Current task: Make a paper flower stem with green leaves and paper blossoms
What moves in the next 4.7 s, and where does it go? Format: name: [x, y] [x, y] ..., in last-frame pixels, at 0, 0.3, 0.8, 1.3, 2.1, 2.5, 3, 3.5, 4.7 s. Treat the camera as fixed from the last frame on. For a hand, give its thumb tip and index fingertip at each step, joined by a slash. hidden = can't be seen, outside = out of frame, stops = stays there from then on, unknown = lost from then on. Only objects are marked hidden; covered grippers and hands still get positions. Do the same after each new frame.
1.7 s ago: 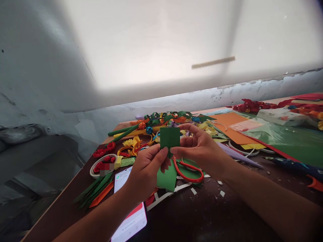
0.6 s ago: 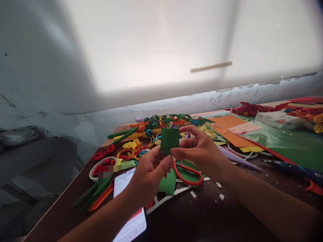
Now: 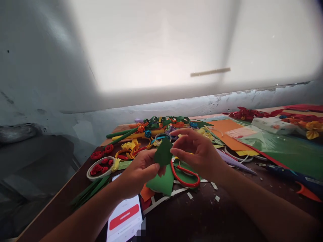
dark green paper square: [164, 153] [164, 163] [155, 157] [159, 154] [163, 146] [162, 147] [163, 148] [161, 149] [164, 142]
left hand: [163, 167]/[164, 171] [157, 171]/[158, 178] [149, 150]/[144, 159] [158, 151]/[152, 152] [167, 154]/[157, 132] [171, 157]/[158, 130] [173, 157]/[159, 130] [171, 158]/[153, 126] [161, 147]/[160, 158]
right hand: [173, 149]/[173, 135] [170, 154]/[170, 140] [172, 174]/[158, 168] [165, 167]/[169, 157] [169, 157]/[174, 137] [169, 157]/[172, 137] [169, 154]/[170, 136] [167, 154]/[172, 139] [170, 155]/[173, 131]

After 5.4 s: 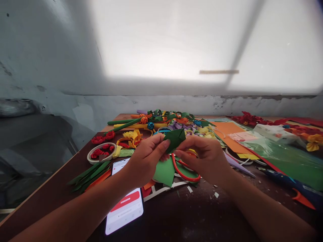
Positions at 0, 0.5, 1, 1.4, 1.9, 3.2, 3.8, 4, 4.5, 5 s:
dark green paper square: [174, 139] [176, 135] [176, 136] [177, 136] [179, 145] [174, 137] [173, 136] [173, 136] [169, 137] [173, 138]
left hand: [172, 141]/[166, 154] [173, 144]/[167, 156] [174, 144]/[171, 157] [176, 147]/[171, 157] [170, 150]/[166, 147] [174, 151]/[171, 153] [177, 148]/[166, 147] [177, 149]/[165, 146] [174, 143]/[161, 134] [176, 146]/[168, 124]
right hand: [174, 154]/[176, 155] [173, 153]/[182, 151] [175, 148]/[187, 143] [177, 144]/[190, 136] [182, 138]/[184, 137] [179, 153]/[183, 142] [175, 149]/[181, 143] [175, 148]/[180, 142] [176, 146]/[179, 138] [176, 144]/[181, 134]

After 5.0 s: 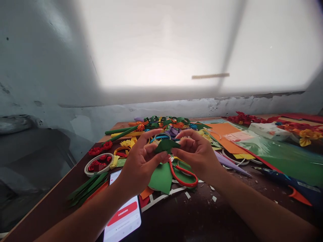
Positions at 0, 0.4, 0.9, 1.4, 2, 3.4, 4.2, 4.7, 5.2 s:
dark green paper square: [167, 145] [167, 151] [168, 162] [164, 159] [166, 148] [164, 155] [169, 151] [168, 149] [173, 199]
left hand: [170, 153]/[162, 132] [165, 153]/[161, 134] [167, 155]/[162, 157] [163, 153]/[163, 155] [168, 157]/[160, 160] [168, 160]/[165, 157] [166, 154]/[163, 153] [173, 156]/[168, 153] [171, 222]/[152, 209]
right hand: [170, 152]/[175, 141] [168, 153]/[173, 150] [170, 152]/[171, 150] [171, 170]/[168, 161] [169, 158]/[171, 152] [172, 160]/[170, 153] [171, 153]/[173, 150] [168, 154]/[170, 150] [182, 153]/[185, 166]

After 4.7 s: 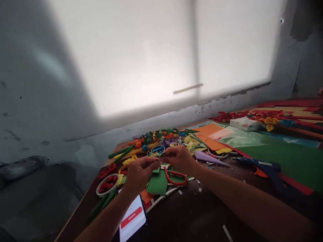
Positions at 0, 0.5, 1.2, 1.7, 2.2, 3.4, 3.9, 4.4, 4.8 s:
dark green paper square: [158, 159] [152, 186] hidden hidden hidden hidden hidden hidden hidden
dark green paper square: hidden hidden [142, 189] [156, 171] [144, 167] outside outside outside outside
left hand: [162, 164]/[159, 163] [156, 202]/[146, 199] outside outside/[88, 228] unknown
right hand: [157, 163]/[160, 160] [151, 161]/[161, 168] [161, 193]/[165, 194] [158, 174]/[159, 167] [144, 171]/[146, 159] outside outside/[181, 235] outside/[171, 235] [190, 225]/[193, 212]

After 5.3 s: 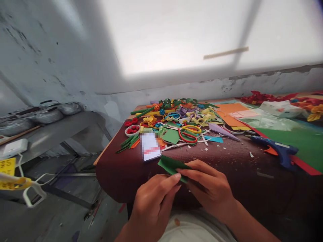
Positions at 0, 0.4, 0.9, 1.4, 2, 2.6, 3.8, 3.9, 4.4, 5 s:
dark green paper square: [173, 167] [174, 165] [173, 158] [170, 163] [171, 163] [171, 162] [174, 158] [175, 164] [180, 162] [178, 156]
left hand: [172, 186]/[180, 177] [174, 183]/[178, 182] [177, 171]/[174, 176] [177, 166]/[161, 150] [179, 165]/[164, 151] [179, 167]/[163, 151] [168, 163]/[167, 182] [168, 165]/[164, 184] [176, 168]/[171, 190] [175, 165]/[175, 184]
right hand: [187, 178]/[178, 172] [185, 185]/[180, 181] [178, 177]/[186, 169] [181, 166]/[187, 151] [179, 166]/[184, 152] [178, 164]/[182, 152] [185, 179]/[177, 170] [189, 183]/[175, 176] [184, 186]/[178, 183] [177, 174]/[182, 171]

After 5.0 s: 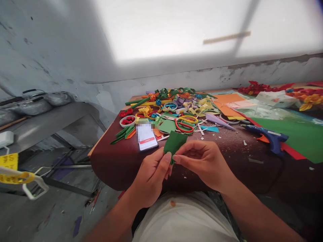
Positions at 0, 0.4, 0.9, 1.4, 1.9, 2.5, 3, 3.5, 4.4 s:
dark green paper square: [174, 145] [172, 143] [169, 146] [173, 147] [172, 149] [171, 145] [172, 143] [171, 143] [166, 143]
left hand: [170, 154]/[171, 171] [171, 157]/[175, 166] [167, 156]/[166, 171] [170, 167]/[173, 158] [173, 165]/[175, 165] [176, 153]/[157, 149] [179, 153]/[157, 134] [175, 150]/[156, 132] [170, 150]/[151, 136]
right hand: [173, 162]/[177, 159] [173, 162]/[179, 145] [188, 143]/[197, 130] [179, 143]/[186, 137] [181, 167]/[179, 164] [175, 158]/[183, 152] [177, 150]/[184, 139] [175, 153]/[180, 137] [175, 152]/[177, 134]

